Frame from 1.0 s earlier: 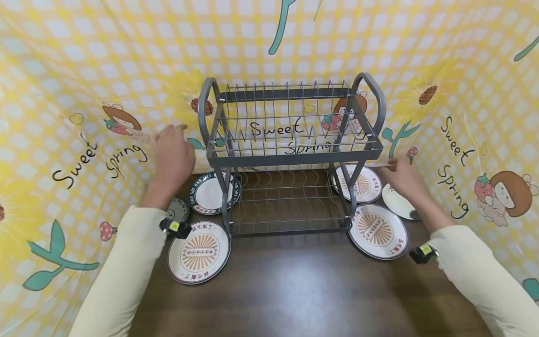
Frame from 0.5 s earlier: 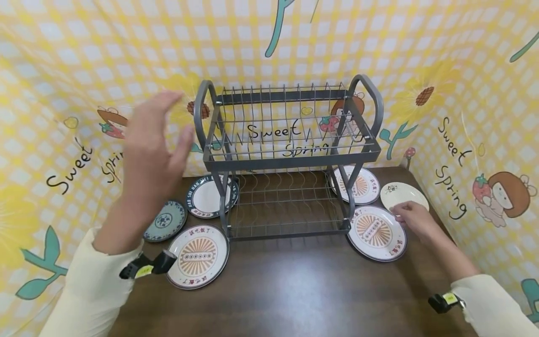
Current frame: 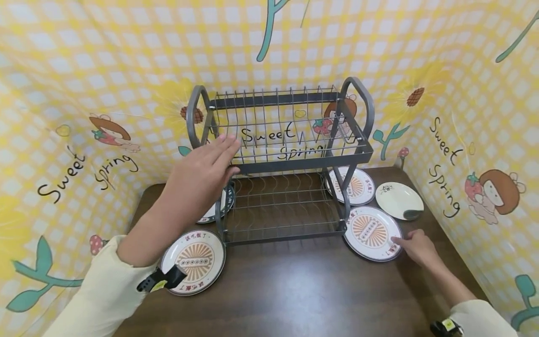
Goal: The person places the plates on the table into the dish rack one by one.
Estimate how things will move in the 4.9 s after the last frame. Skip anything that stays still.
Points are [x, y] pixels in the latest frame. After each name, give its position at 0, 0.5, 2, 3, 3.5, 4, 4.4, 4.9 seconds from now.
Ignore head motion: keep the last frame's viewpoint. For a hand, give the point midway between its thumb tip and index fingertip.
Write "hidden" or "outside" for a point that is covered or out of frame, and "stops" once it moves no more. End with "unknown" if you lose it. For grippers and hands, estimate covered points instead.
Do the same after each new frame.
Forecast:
white plate with orange sunburst: [372, 233] [371, 233] [393, 209] [412, 180] [417, 168] [420, 149] [426, 133] [428, 107]
right hand: [390, 237] [384, 242] [403, 218] [424, 191] [430, 178] [436, 161] [443, 146] [449, 122]

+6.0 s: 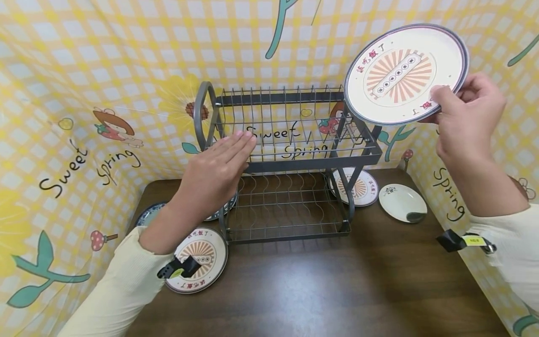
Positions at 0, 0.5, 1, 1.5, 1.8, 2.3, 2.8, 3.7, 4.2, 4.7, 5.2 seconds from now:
white plate with orange sunburst: [405, 75] [384, 68] [365, 79] [360, 84] [357, 88] [357, 90] [363, 91] stops
right hand: [426, 89] [403, 83] [384, 91] [373, 95] [368, 97] [369, 96] [375, 97] [369, 99] [363, 109] [357, 140] [356, 154]

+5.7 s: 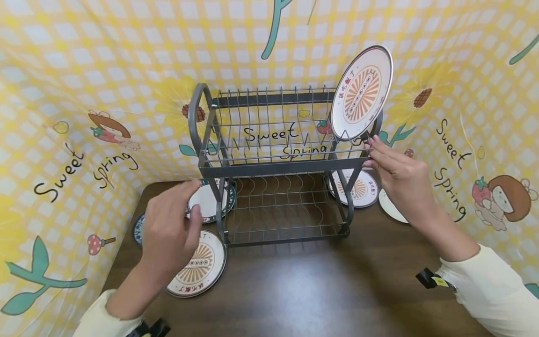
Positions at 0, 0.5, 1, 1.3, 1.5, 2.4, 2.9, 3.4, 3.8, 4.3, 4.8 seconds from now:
white plate with orange sunburst: [196, 263] [196, 263] [195, 262] [195, 263] [195, 263] [183, 262] [180, 244] [193, 222] [203, 215] [216, 207] [227, 203]
left hand: [190, 192] [155, 253] [154, 273] [156, 272] [158, 275] [142, 271] [139, 249] [149, 225] [157, 215] [172, 208] [183, 204]
right hand: [354, 155] [355, 156] [356, 156] [355, 156] [355, 156] [354, 156] [355, 157] [354, 157] [355, 156] [357, 156] [368, 150]

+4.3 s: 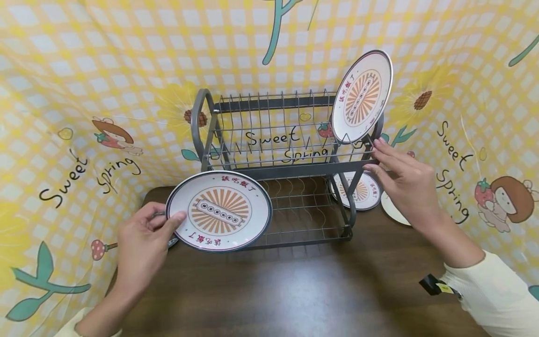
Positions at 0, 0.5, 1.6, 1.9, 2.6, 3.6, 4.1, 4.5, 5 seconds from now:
white plate with orange sunburst: [220, 211] [230, 207] [262, 198] [269, 198] [287, 200] [336, 156] [367, 110] [373, 89] [366, 75]
left hand: [175, 212] [186, 208] [215, 199] [221, 198] [231, 190] [230, 155] [234, 156] [236, 158] [238, 160]
right hand: [358, 158] [369, 153] [307, 193] [300, 199] [314, 202] [367, 169] [393, 138] [394, 126] [380, 101]

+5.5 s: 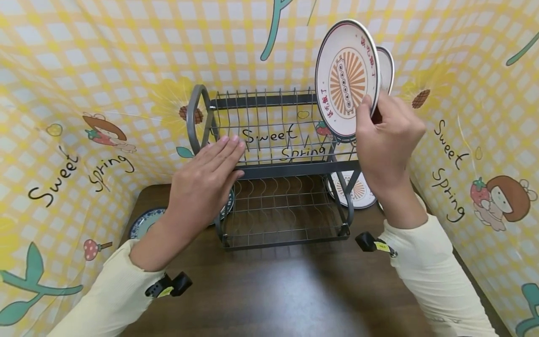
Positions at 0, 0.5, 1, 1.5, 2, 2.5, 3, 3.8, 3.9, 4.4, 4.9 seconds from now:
white plate with orange sunburst: [348, 80] [340, 89] [335, 94] [339, 94] [340, 94] [343, 94] stops
right hand: [360, 107] [350, 110] [346, 110] [347, 104] [349, 102] [350, 95] [353, 93] [348, 98] [350, 97] [391, 123] [379, 181]

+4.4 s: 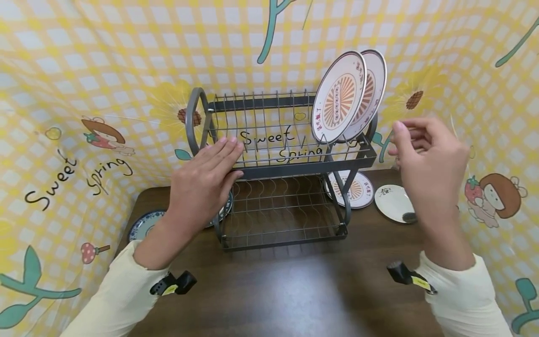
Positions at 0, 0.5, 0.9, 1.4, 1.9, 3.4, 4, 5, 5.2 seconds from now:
white plate with orange sunburst: [350, 190] [350, 190] [350, 190] [350, 188] [349, 188] [358, 188] [375, 185] [399, 190] [400, 191]
right hand: [384, 123] [375, 180] [359, 205] [351, 205] [348, 201] [360, 200] [382, 201] [407, 207] [409, 207]

